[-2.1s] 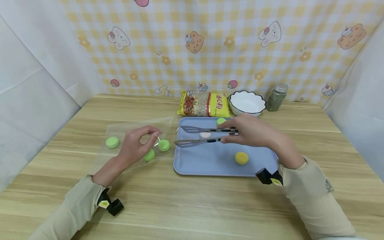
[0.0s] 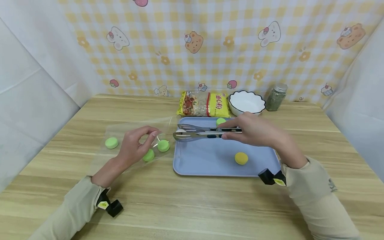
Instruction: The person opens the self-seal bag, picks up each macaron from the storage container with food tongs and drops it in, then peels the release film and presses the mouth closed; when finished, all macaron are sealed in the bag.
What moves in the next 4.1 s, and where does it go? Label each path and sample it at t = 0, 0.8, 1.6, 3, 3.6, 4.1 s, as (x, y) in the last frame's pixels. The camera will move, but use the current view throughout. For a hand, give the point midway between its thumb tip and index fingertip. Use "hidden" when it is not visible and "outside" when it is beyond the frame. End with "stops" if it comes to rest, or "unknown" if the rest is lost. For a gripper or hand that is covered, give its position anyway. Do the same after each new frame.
metal food tongs: (214, 133) (204, 137) (207, 137) (249, 119) (243, 120) (240, 118)
pink macaron: (181, 134) (173, 142) stops
left hand: (155, 133) (158, 136) (160, 140) (160, 141) (161, 142) (169, 150)
right hand: (218, 135) (206, 139) (210, 140) (255, 119) (249, 122) (245, 120)

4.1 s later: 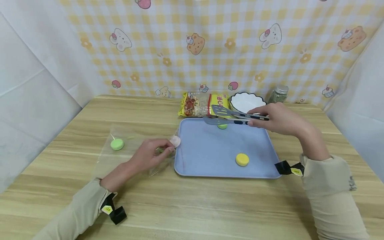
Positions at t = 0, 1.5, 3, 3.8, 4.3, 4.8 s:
metal food tongs: (241, 119) (207, 140) (204, 146) (179, 138) (197, 133) (214, 130)
clear self-seal plastic bag: (139, 148) (138, 145) (137, 145) (139, 144) (139, 144) (148, 142)
pink macaron: (175, 141) (175, 141) (172, 150) (166, 141) (162, 135) (178, 131)
green macaron: (152, 157) (152, 157) (152, 157) (152, 157) (152, 157) (161, 149)
green macaron: (165, 147) (165, 147) (165, 147) (165, 147) (165, 147) (158, 139)
left hand: (170, 150) (160, 135) (154, 128) (156, 129) (152, 128) (151, 128)
right hand: (246, 121) (210, 142) (209, 149) (183, 140) (202, 134) (223, 131)

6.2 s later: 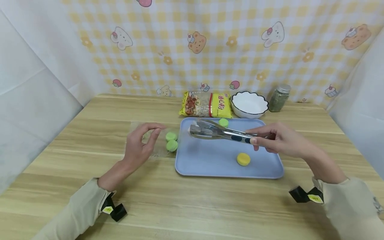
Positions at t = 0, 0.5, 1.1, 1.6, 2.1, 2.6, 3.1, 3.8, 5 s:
metal food tongs: (233, 135) (240, 143) (231, 140) (222, 143) (188, 136) (182, 138) (286, 156) (287, 164) (209, 138)
pink macaron: (194, 130) (201, 140) (188, 139) (187, 141) (174, 140) (163, 140) (153, 140) stops
yellow macaron: (243, 159) (243, 159) (243, 159) (243, 159) (243, 159) (243, 159) (243, 159) (243, 158) (174, 136)
right hand: (247, 140) (255, 145) (244, 142) (233, 145) (192, 138) (188, 139) (300, 159) (302, 169) (216, 140)

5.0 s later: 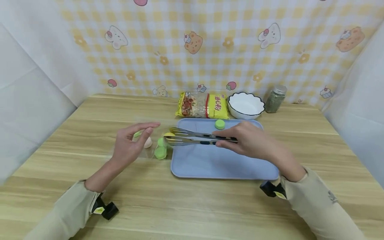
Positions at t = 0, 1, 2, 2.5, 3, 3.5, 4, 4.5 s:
metal food tongs: (205, 139) (220, 145) (171, 149) (201, 143) (272, 125) (253, 130) (251, 130) (248, 137)
yellow macaron: (170, 137) (185, 145) (155, 154) (142, 158) stops
green macaron: (220, 124) (220, 124) (220, 124) (220, 124) (220, 124) (220, 124) (222, 123) (206, 130)
right hand: (213, 142) (227, 148) (176, 149) (209, 145) (283, 128) (261, 132) (260, 132) (261, 139)

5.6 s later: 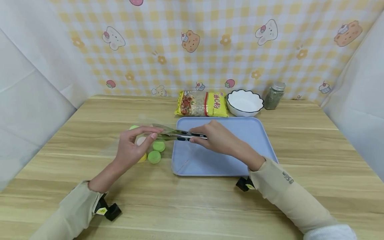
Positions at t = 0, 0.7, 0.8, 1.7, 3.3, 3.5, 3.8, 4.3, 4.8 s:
metal food tongs: (182, 135) (226, 142) (245, 141) (301, 131) (300, 144) stops
right hand: (187, 136) (238, 144) (258, 142) (316, 133) (302, 150) (303, 151) (302, 153) (306, 149) (293, 150)

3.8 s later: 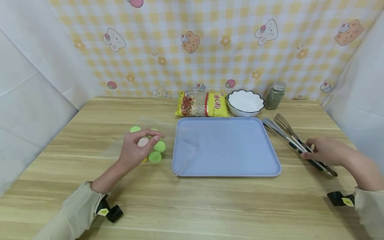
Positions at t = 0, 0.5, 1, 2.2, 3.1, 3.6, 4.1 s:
right hand: (304, 153) (307, 149) (294, 150) (166, 169) (167, 171) (141, 180) (142, 170)

